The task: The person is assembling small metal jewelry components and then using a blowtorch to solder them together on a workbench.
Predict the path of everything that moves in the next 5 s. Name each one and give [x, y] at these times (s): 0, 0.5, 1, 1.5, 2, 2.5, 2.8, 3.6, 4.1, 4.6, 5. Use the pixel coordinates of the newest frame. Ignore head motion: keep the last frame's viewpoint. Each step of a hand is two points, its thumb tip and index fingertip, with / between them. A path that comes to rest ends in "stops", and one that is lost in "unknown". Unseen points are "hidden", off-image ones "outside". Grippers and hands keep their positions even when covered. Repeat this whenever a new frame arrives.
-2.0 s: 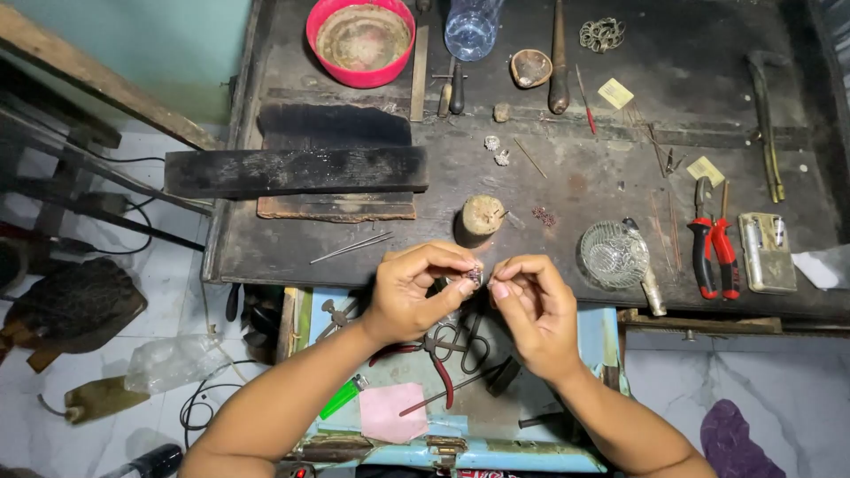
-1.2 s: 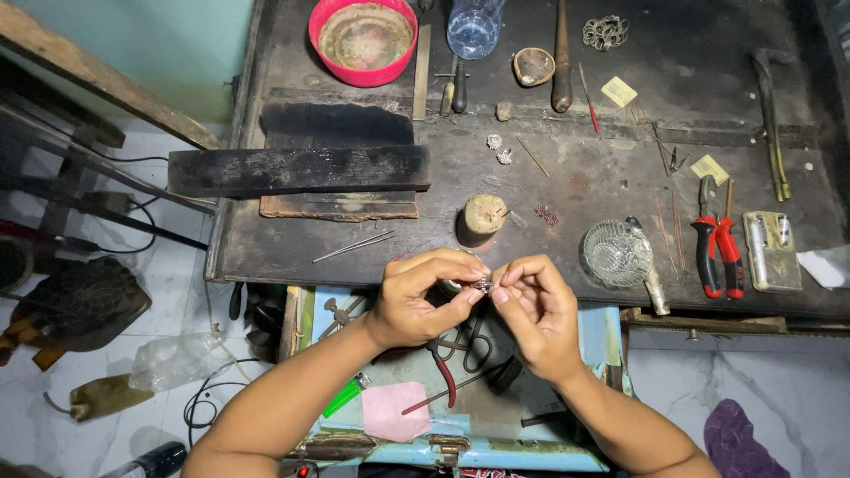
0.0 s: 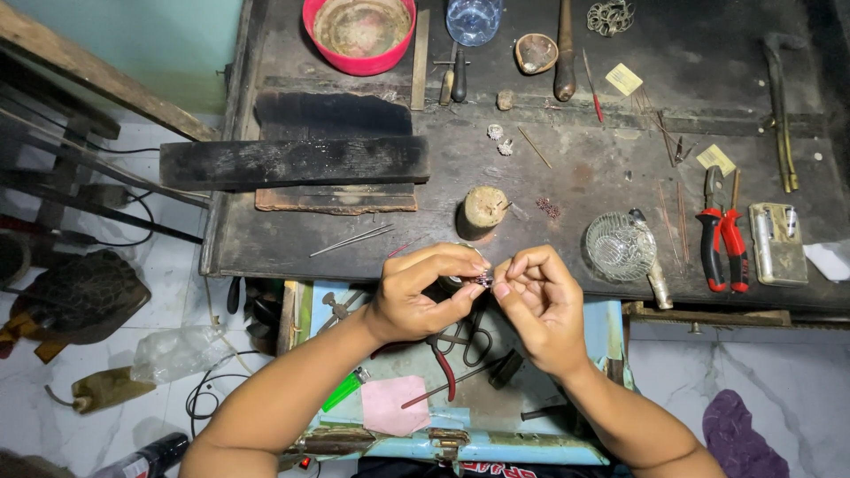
small jewelry piece with dark red stones: [485, 280] [486, 281] [486, 281] [480, 277] [479, 280] [479, 279] [479, 279] [466, 261] [457, 248] stops
left hand: [482, 283]/[479, 274] [483, 284]/[482, 275] [484, 286]/[483, 277] [478, 283]/[477, 271] [478, 286]/[475, 275] [477, 288]/[475, 273] [477, 285]/[475, 272] [459, 264]/[463, 250] [452, 253]/[453, 238] stops
right hand: [501, 284]/[514, 276] [501, 285]/[516, 277] [501, 286]/[515, 277] [497, 289]/[516, 275] [495, 284]/[520, 270] [496, 281]/[515, 269] [495, 279]/[515, 267] [568, 237]/[587, 236] [535, 282]/[532, 267] [515, 260]/[513, 243] [546, 216]/[529, 212]

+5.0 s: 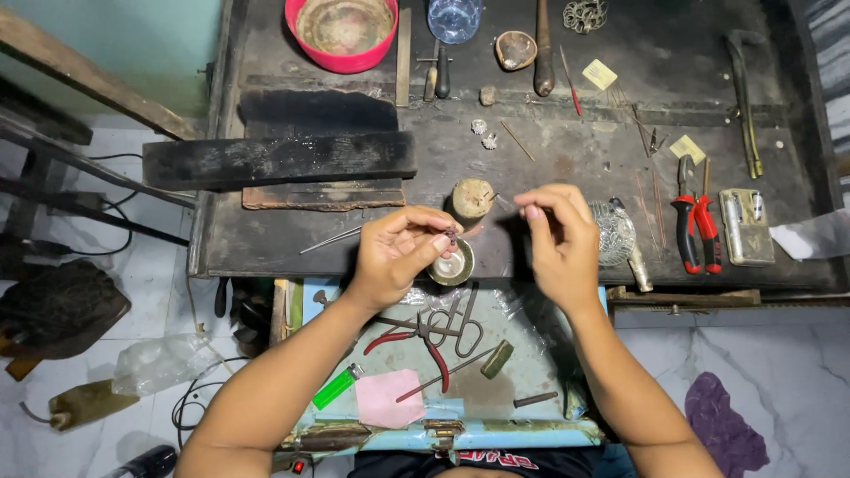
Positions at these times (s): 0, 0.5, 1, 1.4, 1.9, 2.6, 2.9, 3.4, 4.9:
small jewelry piece with dark red stones: [452, 234] [451, 234] [454, 236] [454, 235] [465, 251] [474, 250] stops
left hand: [446, 240]/[448, 225] [450, 239]/[452, 224] [449, 239]/[450, 225] [449, 239]/[451, 226] [461, 252]/[465, 240] stops
right hand: [533, 204]/[517, 200] [508, 188]/[505, 188] [503, 196]/[504, 194] [506, 197]/[504, 196] [501, 248]/[500, 250] [492, 252]/[505, 248] [489, 249]/[504, 249] [489, 245]/[501, 250] [476, 251]/[484, 251]

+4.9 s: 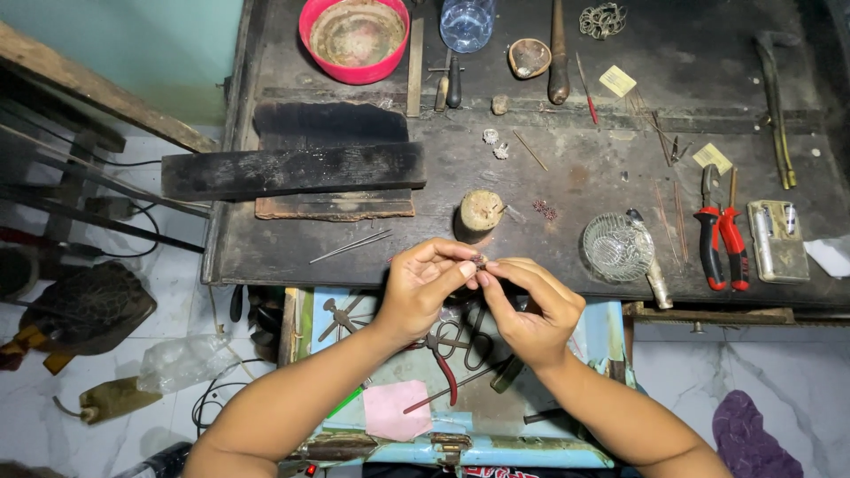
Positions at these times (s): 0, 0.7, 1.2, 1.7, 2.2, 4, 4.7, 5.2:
small jewelry piece with dark red stones: [478, 263] [480, 263] [478, 263] [478, 261] [478, 260] [451, 244] [498, 260] [521, 265]
left hand: [471, 266]/[473, 253] [469, 268]/[471, 255] [468, 268]/[470, 255] [471, 266]/[471, 254] [471, 267]/[471, 252] [432, 237]/[459, 226] [477, 256]/[484, 246] [510, 267]/[507, 259]
right hand: [479, 270]/[487, 270] [479, 271]/[490, 271] [479, 271]/[488, 274] [478, 269]/[488, 272] [478, 266]/[485, 271] [661, 438]/[649, 420] [492, 260]/[513, 243] [503, 259]/[517, 245]

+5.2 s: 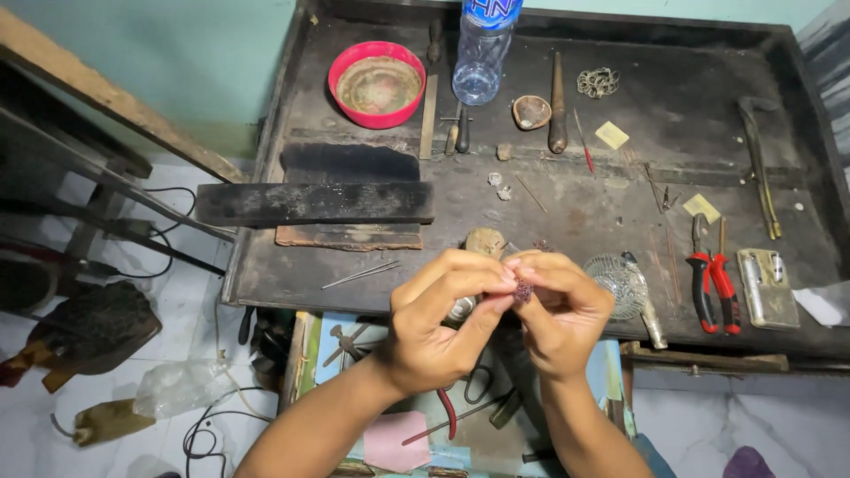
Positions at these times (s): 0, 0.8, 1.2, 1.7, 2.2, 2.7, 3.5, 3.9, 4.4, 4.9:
left hand: [513, 291]/[510, 284] [504, 287]/[505, 283] [505, 288]/[505, 284] [507, 291]/[503, 285] [511, 302]/[505, 294] [507, 292]/[505, 285] [506, 286]/[507, 288] [495, 308]/[503, 303] stops
right hand: [506, 288]/[520, 277] [536, 294]/[536, 283] [528, 295]/[536, 287] [529, 297]/[539, 282] [523, 298]/[525, 286] [529, 290]/[536, 282] [522, 295]/[543, 288] [525, 300]/[546, 290] [517, 305]/[540, 296] [520, 304]/[535, 297]

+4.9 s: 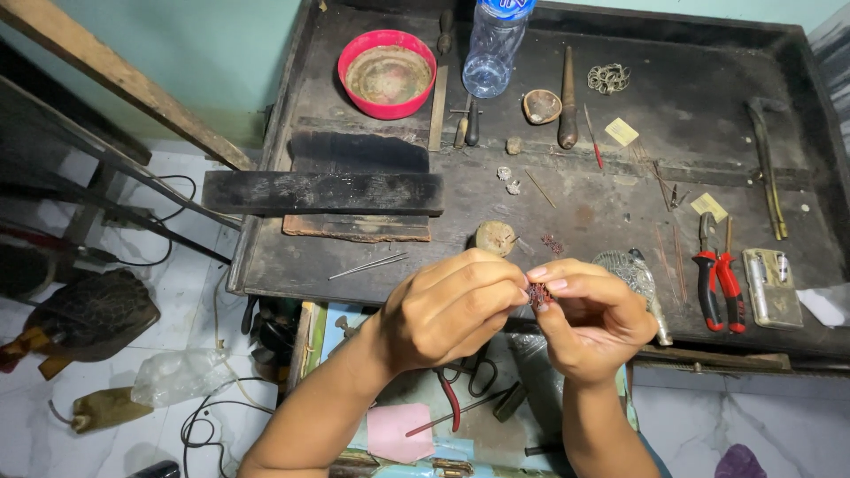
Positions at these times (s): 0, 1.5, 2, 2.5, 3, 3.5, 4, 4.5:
left hand: [515, 303]/[528, 298] [514, 308]/[525, 305] [515, 310]/[525, 303] [513, 302]/[523, 304] [515, 306]/[522, 305] [522, 296]/[528, 292] [530, 295]/[534, 288] [531, 297]/[539, 300]
right hand: [536, 297]/[550, 291] [534, 307]/[547, 300] [532, 303]/[545, 299] [530, 306]/[544, 301] [529, 303]/[544, 298] [542, 290]/[560, 286] [546, 290]/[569, 281] [545, 292]/[568, 283]

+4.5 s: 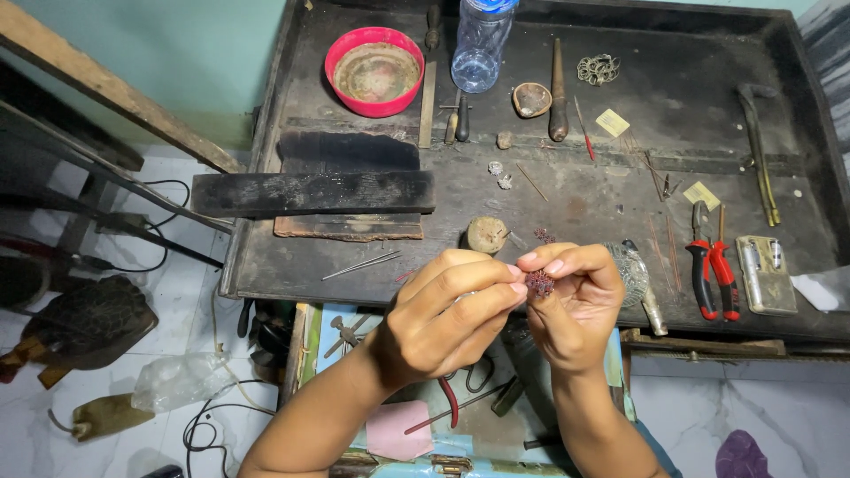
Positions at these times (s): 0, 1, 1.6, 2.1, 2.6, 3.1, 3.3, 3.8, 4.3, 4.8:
small jewelry piece with dark red stones: [539, 284] [529, 291] [524, 298] [528, 294] [557, 280] [554, 278] [554, 277] [534, 287] [529, 293] [525, 297]
left hand: [516, 292]/[524, 295] [503, 278]/[514, 293] [480, 293]/[517, 297] [491, 281]/[517, 291] [471, 267]/[472, 257] [437, 255]/[450, 253] [498, 280]/[499, 275] [507, 307]/[521, 296] [506, 303]/[517, 292] [488, 306]/[513, 293]
right hand: [535, 286]/[558, 277] [526, 301]/[548, 289] [521, 300]/[540, 294] [526, 296]/[549, 290] [539, 281]/[573, 270] [543, 278]/[570, 270] [541, 279]/[569, 271] [529, 292]/[544, 280] [529, 296]/[544, 288] [528, 300]/[541, 290]

